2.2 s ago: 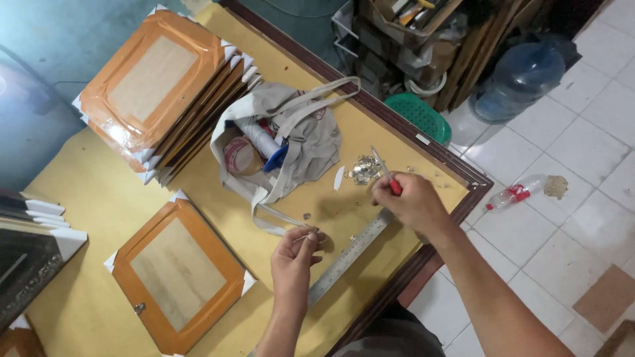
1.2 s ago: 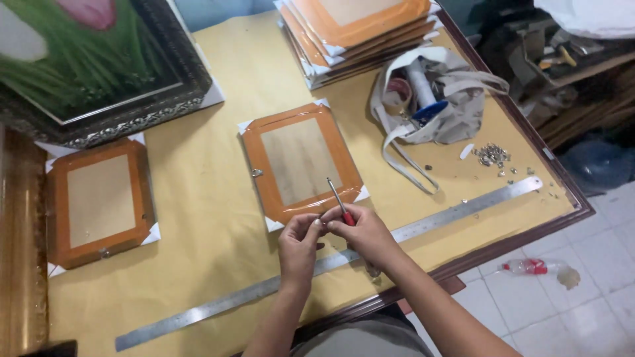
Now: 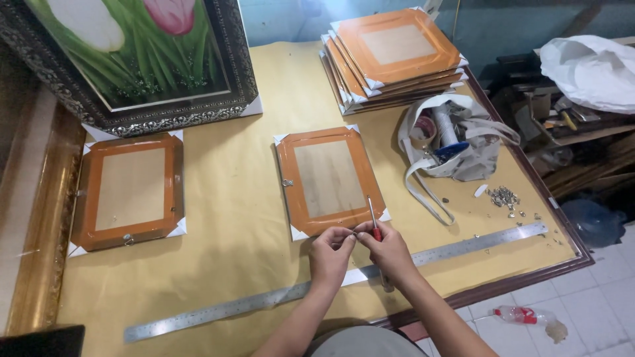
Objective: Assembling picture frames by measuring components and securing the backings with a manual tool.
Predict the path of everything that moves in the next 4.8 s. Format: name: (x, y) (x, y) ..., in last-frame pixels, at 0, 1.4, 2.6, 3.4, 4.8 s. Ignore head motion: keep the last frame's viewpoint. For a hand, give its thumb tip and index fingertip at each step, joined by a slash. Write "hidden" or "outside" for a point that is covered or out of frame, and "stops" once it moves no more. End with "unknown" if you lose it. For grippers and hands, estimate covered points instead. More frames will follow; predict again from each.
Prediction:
red-collared screwdriver: (377, 234) (375, 196) (370, 215) (370, 216) (366, 213)
small metal ring hanger: (353, 234) (343, 212) (340, 220) stops
left hand: (351, 238)/(352, 232) (340, 214)/(340, 210) (336, 222)/(341, 220) stops
right hand: (359, 235)/(357, 229) (391, 219)/(385, 196) (380, 225)/(375, 199) (378, 224)/(372, 200) (382, 219)/(365, 204)

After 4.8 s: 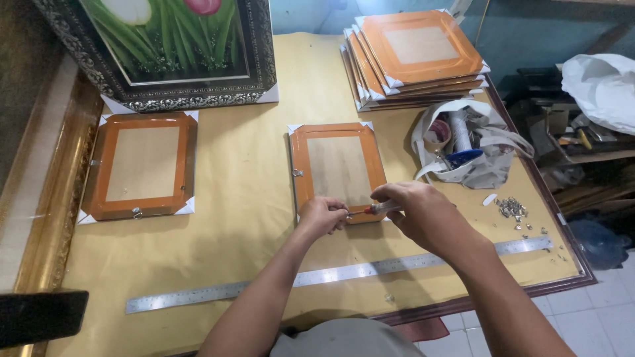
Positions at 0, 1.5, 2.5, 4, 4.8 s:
small metal ring hanger: (346, 215) (348, 217) (352, 222) (359, 224) (358, 225)
left hand: (344, 215)/(346, 211) (342, 214)/(344, 210) (341, 241)/(347, 225) (345, 243)/(357, 227) (346, 243)/(358, 228)
right hand: (392, 215)/(376, 199) (378, 208)/(366, 198) (382, 212)/(379, 218) (374, 213)/(391, 215) (391, 205)/(407, 211)

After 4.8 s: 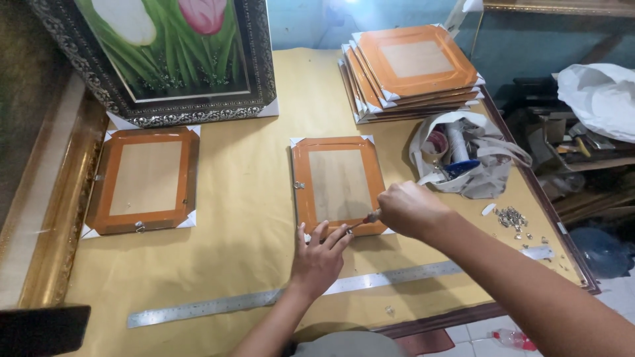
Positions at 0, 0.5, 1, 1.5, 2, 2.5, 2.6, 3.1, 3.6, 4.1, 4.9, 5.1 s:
red-collared screwdriver: (372, 217) (364, 220) (363, 220) (360, 221) (361, 220) (377, 219) (370, 219) (369, 220) (365, 222) (366, 223) (361, 221) (360, 222)
right hand: (381, 212)/(397, 218) (390, 218)/(358, 228) (360, 218)/(372, 207) (345, 207)/(372, 222) (370, 216)/(376, 225) (409, 211)/(380, 214) (395, 216)/(372, 222) (363, 222)/(387, 212) (360, 209)/(380, 220) (375, 221)/(364, 226) (370, 220)/(368, 226) (348, 206)/(377, 218)

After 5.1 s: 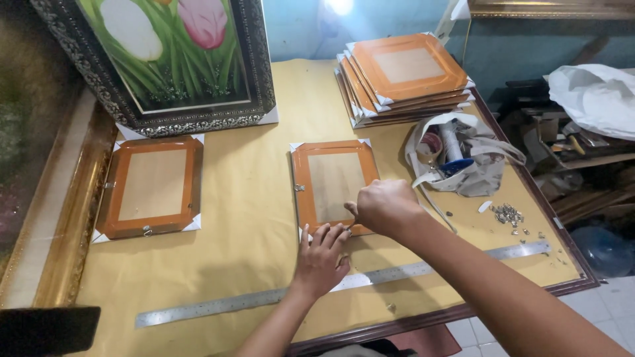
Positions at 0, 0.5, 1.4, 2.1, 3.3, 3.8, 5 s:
red-collared screwdriver: (358, 219) (356, 221) (372, 217) (355, 221) (363, 218) (367, 222) (360, 222)
right hand: (346, 204)/(374, 215) (380, 216)/(365, 227) (390, 208)/(387, 214) (348, 217)/(365, 213) (381, 218)/(356, 214) (363, 218)/(390, 213) (361, 218)/(368, 225)

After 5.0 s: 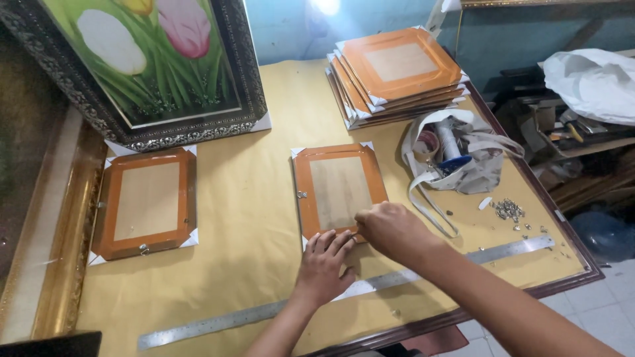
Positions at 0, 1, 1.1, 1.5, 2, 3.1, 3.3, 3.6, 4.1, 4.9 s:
right hand: (363, 224)/(370, 230) (366, 219)/(366, 211) (390, 213)/(364, 227) (365, 219)/(388, 225) (363, 232)/(382, 230) (390, 226)/(376, 226) (367, 219)/(373, 229) (363, 222)/(392, 222) (372, 218)/(383, 221) (368, 213)/(397, 219)

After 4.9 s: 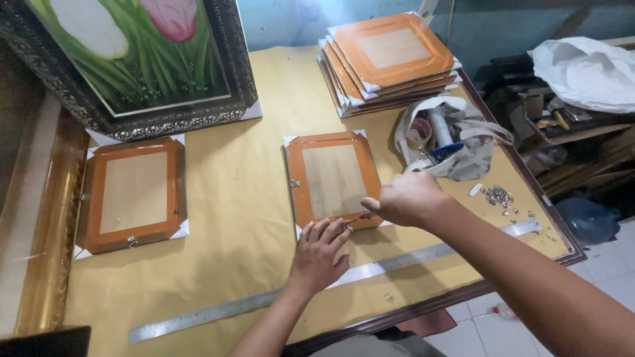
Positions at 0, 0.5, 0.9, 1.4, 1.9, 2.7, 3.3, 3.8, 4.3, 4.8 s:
right hand: (363, 202)/(392, 207) (353, 205)/(377, 216) (374, 218)/(373, 225) (380, 212)/(368, 212) (362, 229)/(370, 203) (389, 201)/(346, 201) (358, 214)/(378, 199) (357, 210)/(370, 220) (372, 209)/(365, 217) (391, 212)/(372, 216)

